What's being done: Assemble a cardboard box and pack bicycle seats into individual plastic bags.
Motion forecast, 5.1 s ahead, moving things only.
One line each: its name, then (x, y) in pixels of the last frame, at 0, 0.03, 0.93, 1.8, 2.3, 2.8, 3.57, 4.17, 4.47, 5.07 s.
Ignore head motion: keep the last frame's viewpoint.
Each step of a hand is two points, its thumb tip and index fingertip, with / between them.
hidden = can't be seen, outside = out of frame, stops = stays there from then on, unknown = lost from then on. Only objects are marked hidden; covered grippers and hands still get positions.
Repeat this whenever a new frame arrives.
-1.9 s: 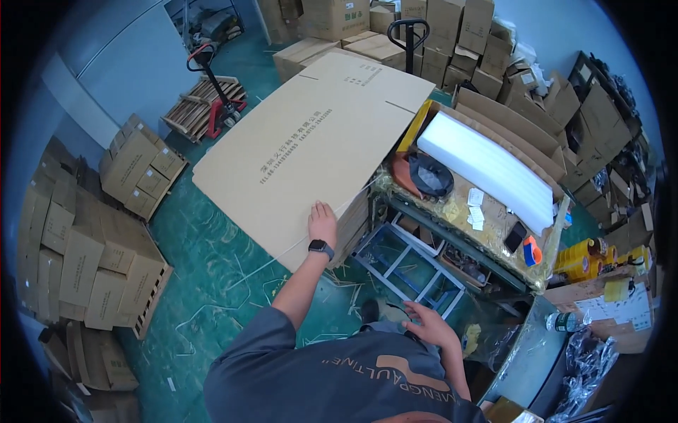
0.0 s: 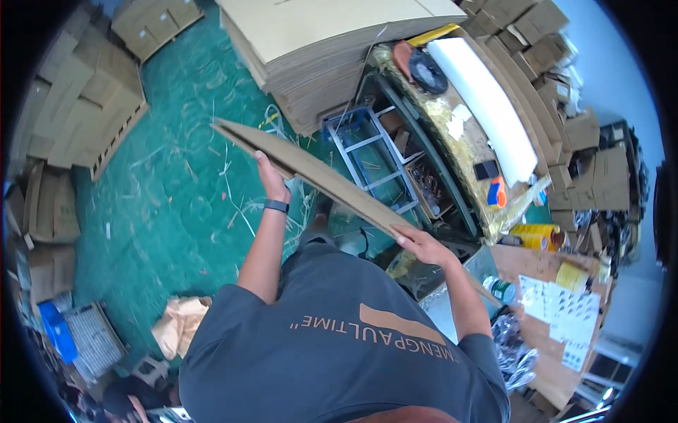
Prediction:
large printed cardboard box: (312, 174) (311, 174) (385, 147) (394, 149) (394, 158) (401, 161) (379, 143) (391, 151) (388, 143) (388, 143)
blue and orange tape dispenser: (497, 192) (497, 192) (497, 192) (497, 192) (497, 192) (508, 208) (439, 122) (356, 210) (388, 178) (336, 92)
left hand: (256, 155)/(264, 150) (258, 155)/(266, 148) (288, 120)/(295, 89) (320, 135)/(309, 98) (367, 136)/(369, 109) (378, 138)/(400, 107) (386, 142)/(404, 112) (388, 140)/(404, 111) (374, 128)/(375, 129) (298, 63)/(311, 64)
right hand: (399, 240)/(394, 226) (404, 235)/(398, 222) (498, 203)/(501, 210) (434, 139)/(437, 132) (483, 173)/(488, 168) (506, 206)/(514, 207) (438, 106)/(441, 113) (358, 198)/(366, 200) (379, 183)/(396, 175) (340, 110)/(335, 81)

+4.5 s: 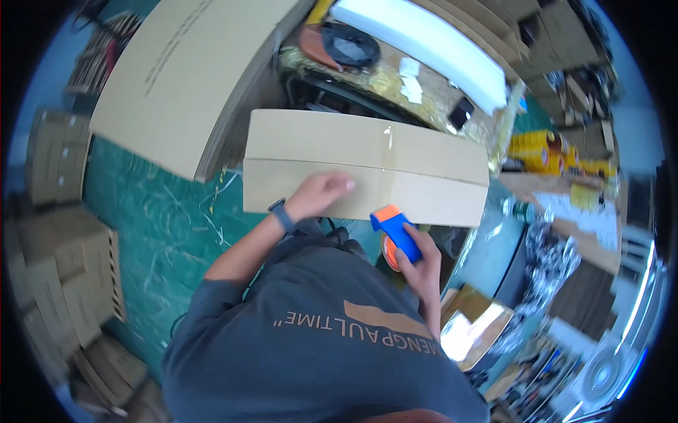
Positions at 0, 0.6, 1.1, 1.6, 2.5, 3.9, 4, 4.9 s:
large printed cardboard box: (366, 167) (366, 167) (363, 167) (372, 173) (384, 170) (444, 102) (429, 85) (405, 144)
blue and orange tape dispenser: (396, 237) (291, 195) (285, 161) (461, 174) (485, 186) hidden hidden (505, 146)
left hand: (353, 190)/(350, 177) (227, 177)/(240, 165) (251, 160)/(246, 165) (264, 139)/(243, 142) (398, 154)/(377, 135) (147, 117)/(184, 88) (176, 103)/(207, 86) (331, 159)/(328, 153)
right hand: (393, 254)/(402, 231) (315, 214)/(289, 193) (296, 173)/(286, 160) (465, 184)/(456, 172) (482, 192)/(479, 183) (550, 302)/(546, 279) (539, 283)/(526, 261) (393, 282)/(399, 277)

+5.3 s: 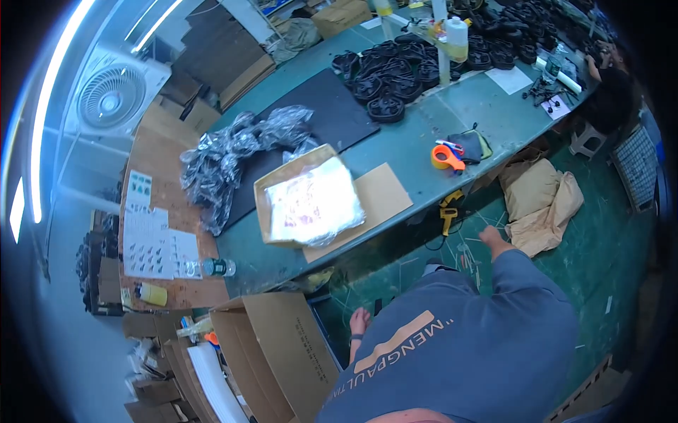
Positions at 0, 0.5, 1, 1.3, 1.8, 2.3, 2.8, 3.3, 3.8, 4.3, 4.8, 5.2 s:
shallow cardboard tray of plastic bags: (309, 199) (307, 201) (315, 208) (327, 216) (344, 210) (343, 185) stops
black bicycle seat: (386, 108) (386, 108) (386, 108) (386, 108) (386, 109) (396, 133) (420, 163) (421, 171) (420, 166) (423, 165) (358, 145) (370, 124)
left hand: (363, 307)/(362, 304) (294, 211)/(280, 213) (266, 216)/(264, 220) (283, 232)/(280, 234) (300, 224)/(297, 226) (305, 205)/(294, 204) (390, 173)/(380, 174) (378, 177)/(372, 179) (367, 185)/(366, 184) (358, 182)/(357, 182) (370, 177)/(370, 178) (303, 169)/(310, 169)
right hand: (476, 233)/(483, 234) (472, 248)/(472, 252) (448, 201)/(452, 201) (412, 153)/(414, 153) (375, 102)/(385, 102) (418, 131)/(402, 143) (420, 193)/(439, 178) (415, 203)/(440, 184) (419, 193)/(441, 173) (418, 181)/(420, 185) (375, 167)/(368, 169) (387, 150)/(379, 151)

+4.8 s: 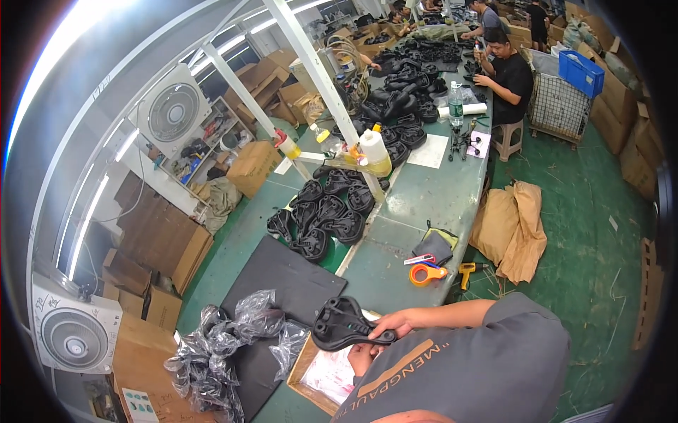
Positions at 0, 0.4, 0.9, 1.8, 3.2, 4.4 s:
black bicycle seat: (345, 325) (355, 299) (357, 308) (370, 295) (241, 353) (230, 392)
black bicycle seat: hidden hidden (327, 254) (327, 254) (341, 231) (386, 284)
clear plastic bag: hidden hidden (338, 349) (360, 354) (234, 364) (231, 394)
left hand: (369, 340)/(369, 341) (303, 367)/(310, 364) (340, 349)/(334, 341) (363, 350)/(364, 348) (194, 351)/(194, 352) (356, 337)/(361, 334)
right hand: (373, 335)/(365, 338) (377, 316)/(368, 318) (383, 321)/(368, 325) (385, 314)/(374, 314) (334, 223)/(343, 216) (402, 296)/(397, 297)

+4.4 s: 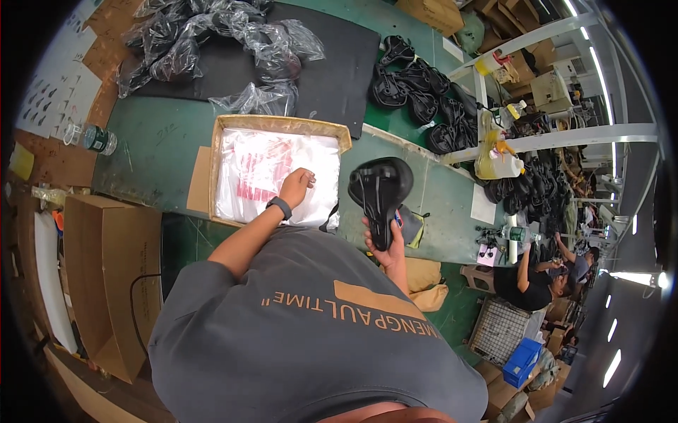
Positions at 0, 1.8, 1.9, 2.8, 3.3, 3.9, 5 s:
black bicycle seat: (380, 195) (250, 40) (236, 34) (232, 45) stops
black bicycle seat: (388, 89) (397, 86) (390, 87) (356, 201) (378, 196) (315, 154) (278, 66)
clear plastic bag: (278, 174) (233, 33) (220, 32) (231, 42) stops
clear plastic bag: hidden hidden hidden hidden (278, 169) (266, 171) (271, 61)
left hand: (309, 173)/(313, 177) outside outside (325, 185)/(318, 186) (309, 170)/(311, 177) (283, 175)/(288, 178) (288, 60)/(297, 62)
right hand: (379, 223)/(372, 213) (394, 78)/(398, 82) (398, 75)/(405, 81) (349, 222)/(380, 212) (380, 221)/(368, 214) (319, 186)/(318, 177) (330, 169)/(328, 157)

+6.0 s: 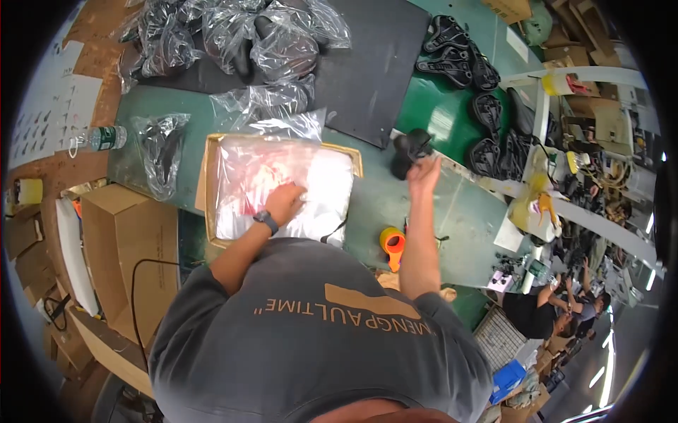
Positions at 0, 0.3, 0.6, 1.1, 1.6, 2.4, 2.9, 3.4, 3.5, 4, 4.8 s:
black bicycle seat: (410, 151) (382, 218) (388, 219) (381, 217) (339, 239) (326, 190) (209, 80) (216, 82) (216, 82) hidden hidden
black bicycle seat: (485, 157) (485, 157) (485, 157) (485, 157) (485, 157) (485, 157) (485, 157) (485, 152) (487, 157) (492, 155) (385, 195)
clear plastic bag: (265, 169) (267, 169) (266, 169) (265, 190) (264, 205) (299, 208) (180, 74) (215, 82) (215, 82) hidden hidden
clear plastic bag: hidden hidden hidden hidden hidden hidden (423, 82) (423, 82) (423, 82) (402, 82) (322, 117)
left hand: (303, 207)/(305, 196) (304, 205)/(306, 201) (300, 213)/(305, 207) (307, 222)/(306, 216) (323, 243)/(324, 241) (322, 263)/(330, 256) (99, 40)/(109, 29) (358, 152)/(371, 120) (365, 124)/(369, 93) (347, 81)/(326, 73) (220, 92)/(220, 75)
right hand: (441, 155)/(426, 159) (392, 242)/(381, 234) (400, 245)/(394, 237) (373, 236)/(396, 227) (332, 282)/(335, 262) (332, 244)/(364, 205) (411, 181)/(407, 172) (468, 153)/(486, 153) (470, 159)/(490, 156) (473, 149)/(489, 153) (394, 187)/(413, 187)

